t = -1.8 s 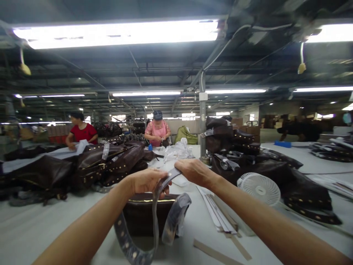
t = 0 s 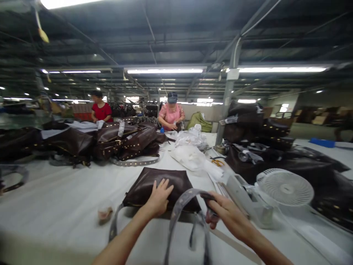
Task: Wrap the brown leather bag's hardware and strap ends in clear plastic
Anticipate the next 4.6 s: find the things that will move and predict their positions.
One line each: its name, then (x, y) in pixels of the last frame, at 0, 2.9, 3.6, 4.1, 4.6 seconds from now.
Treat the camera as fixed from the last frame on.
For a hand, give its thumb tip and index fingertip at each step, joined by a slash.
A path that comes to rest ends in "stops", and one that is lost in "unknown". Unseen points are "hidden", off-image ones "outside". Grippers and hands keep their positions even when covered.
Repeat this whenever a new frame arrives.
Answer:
left hand: (172, 200)/(176, 187) (191, 206)/(190, 210) (192, 207)/(180, 205) (195, 208)/(192, 203) (199, 182)/(196, 182)
right hand: (207, 198)/(200, 202) (194, 199)/(187, 199) (209, 212)/(199, 209) (203, 205)/(195, 202) (203, 175)/(199, 178)

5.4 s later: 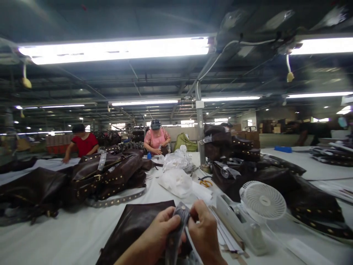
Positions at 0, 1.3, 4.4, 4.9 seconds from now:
left hand: (185, 216)/(184, 219) (184, 232)/(181, 231) unknown
right hand: (192, 215)/(193, 220) (183, 222)/(182, 225) (182, 245)/(180, 240) (184, 247)/(181, 235)

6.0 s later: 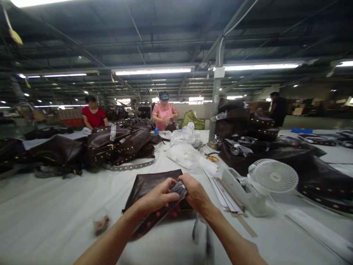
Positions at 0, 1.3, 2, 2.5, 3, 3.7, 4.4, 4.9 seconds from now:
brown leather bag with studded strap: (156, 193) hidden hidden (166, 193) (163, 195) (172, 206) (171, 195) (172, 197)

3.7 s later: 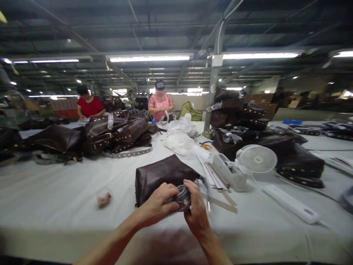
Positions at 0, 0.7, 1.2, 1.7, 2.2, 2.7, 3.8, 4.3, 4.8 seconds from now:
brown leather bag with studded strap: (164, 181) (164, 174) (165, 175) (164, 174) (164, 175) (165, 176) hidden (169, 175) (170, 173)
left hand: (175, 206)/(177, 207) (170, 184)/(168, 186) (176, 169)/(172, 170) (175, 168)/(176, 171) (176, 168)/(179, 169) (180, 166)/(180, 168) unknown
right hand: (186, 200)/(185, 185) (203, 188)/(202, 194) (186, 167)/(189, 173) (177, 164)/(182, 168) (178, 164)/(180, 168) (182, 163)/(185, 167) unknown

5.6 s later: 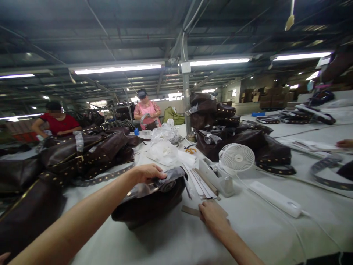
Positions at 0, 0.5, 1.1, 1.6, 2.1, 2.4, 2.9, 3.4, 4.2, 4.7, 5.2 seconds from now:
tan paper strip: (199, 213) (207, 227) (179, 217) (171, 209) (166, 204) (157, 199) (144, 185) (147, 183) (147, 180) (148, 176) (147, 172)
left hand: (171, 179)/(163, 179) (171, 178)/(163, 178) (171, 178)/(164, 177) (171, 179)/(164, 178) (171, 179)/(166, 179) (170, 178)/(166, 177) (170, 182)/(165, 179) (166, 182)/(167, 181) (163, 180)/(163, 180) (161, 179)/(163, 177) (160, 177)/(157, 173)
right hand: (205, 214)/(201, 214) (201, 217)/(203, 222) (177, 199)/(183, 209) (168, 189)/(170, 195) (166, 189)/(169, 187) (168, 185)/(172, 186) (168, 188)/(169, 191) (163, 180)/(162, 181) (160, 171)/(159, 175) (160, 168)/(159, 170) (160, 166)/(159, 168)

